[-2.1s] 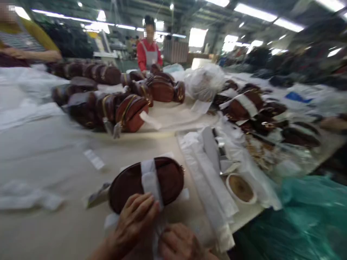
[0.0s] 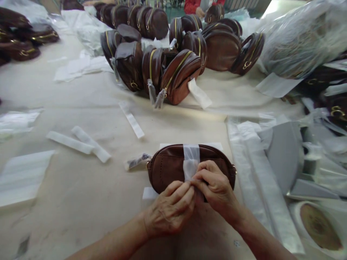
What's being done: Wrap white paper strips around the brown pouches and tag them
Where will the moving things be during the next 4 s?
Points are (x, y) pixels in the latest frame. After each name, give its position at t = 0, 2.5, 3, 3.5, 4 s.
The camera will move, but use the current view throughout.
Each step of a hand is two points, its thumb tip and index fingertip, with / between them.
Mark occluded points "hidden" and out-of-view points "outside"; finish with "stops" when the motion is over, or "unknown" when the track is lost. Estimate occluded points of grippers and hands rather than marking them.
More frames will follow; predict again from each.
white paper wrapping strip: (191, 164) (195, 169) (192, 175) (192, 171) (192, 168)
right hand: (194, 177)/(193, 185) (320, 249)/(313, 242) (193, 166)/(193, 171) (198, 145)/(197, 144) (201, 195)/(188, 193)

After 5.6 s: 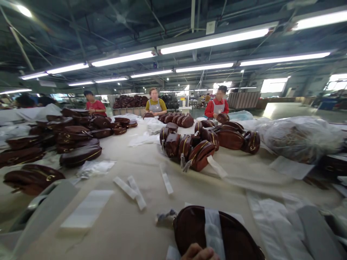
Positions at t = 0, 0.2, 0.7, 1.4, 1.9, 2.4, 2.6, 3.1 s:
brown oval leather pouch: hidden hidden (218, 246) (213, 243) (210, 239) (209, 234) (211, 240) (212, 240)
white paper wrapping strip: hidden hidden (215, 240) (213, 238) (211, 237) (210, 229) (214, 240) (212, 240)

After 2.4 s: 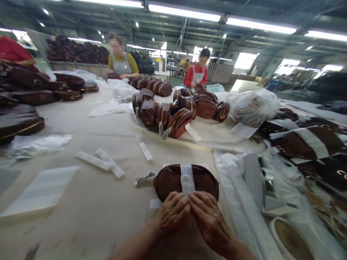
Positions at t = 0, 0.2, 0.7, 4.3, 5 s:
white paper wrapping strip: (187, 180) (193, 189) (191, 191) hidden (201, 163)
brown hang tag with string: hidden hidden hidden (311, 160) (210, 158)
left hand: (188, 209)/(192, 208) (187, 212)/(189, 208) (160, 184)/(156, 184) unknown
right hand: (197, 214)/(186, 206) (211, 219)/(206, 219) (213, 190)/(215, 183) (324, 161)/(321, 171) (214, 156)/(215, 159)

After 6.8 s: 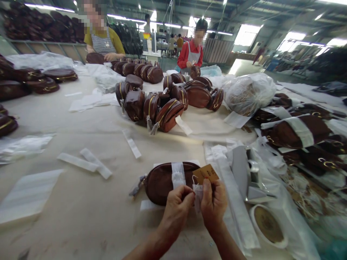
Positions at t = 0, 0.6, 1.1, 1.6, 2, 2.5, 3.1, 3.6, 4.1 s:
white paper wrapping strip: (178, 176) (178, 176) (178, 176) (178, 176) (178, 176) (178, 176) (178, 176) (178, 176) (161, 196)
brown hang tag with string: (205, 175) (206, 175) (199, 175) (192, 176) (182, 181) (195, 176) (179, 184) (173, 184) hidden
left hand: (196, 194)/(195, 199) (179, 186)/(175, 187) (178, 179)/(171, 184) (179, 178)/(179, 182) (173, 180)/(175, 181) (173, 186)/(172, 182) (159, 199)/(160, 204) (143, 206)/(144, 211) (143, 187)/(149, 184)
right hand: (208, 182)/(204, 185) (208, 181)/(205, 184) (200, 179)/(201, 179) (190, 181)/(182, 181) (183, 186)/(173, 187) (196, 179)/(197, 182) (188, 188)/(188, 175) (149, 203)/(146, 208) (147, 173)/(147, 176)

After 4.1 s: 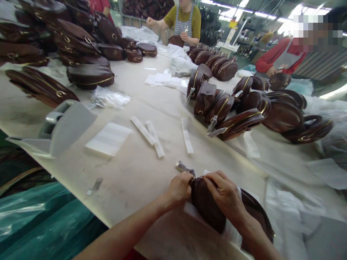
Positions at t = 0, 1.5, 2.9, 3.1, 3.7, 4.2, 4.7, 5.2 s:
white paper wrapping strip: (233, 227) (226, 207) (229, 214) (228, 214) (227, 206) stops
left hand: (188, 185)/(194, 185) (189, 179)/(195, 175) (186, 180)/(187, 182) (180, 178)/(182, 180) (172, 168)/(173, 172) (180, 173)/(179, 166) (186, 173)/(188, 175) (187, 177)/(185, 175)
right hand: (206, 179)/(202, 181) (199, 171)/(199, 177) (194, 173)/(194, 180) (193, 173)/(190, 177) (187, 174)/(186, 179) (188, 174)/(185, 177) (191, 174)/(188, 177) (190, 172)/(188, 176)

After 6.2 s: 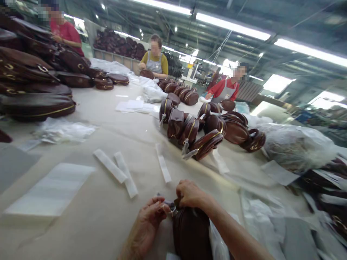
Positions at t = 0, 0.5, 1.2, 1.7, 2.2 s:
brown oval leather pouch: (203, 235) (205, 234) (216, 241) (216, 246) (216, 255)
white paper wrapping strip: (218, 242) (220, 241) (219, 227) (216, 233) (218, 259)
left hand: (165, 203)/(163, 200) (171, 207)/(164, 191) (174, 208)/(172, 194) (171, 217)/(173, 201) (169, 223)/(172, 209)
right hand: (182, 206)/(178, 201) (184, 200)/(180, 200) (172, 209)/(165, 212) (167, 217)/(170, 218) (178, 224)/(183, 226)

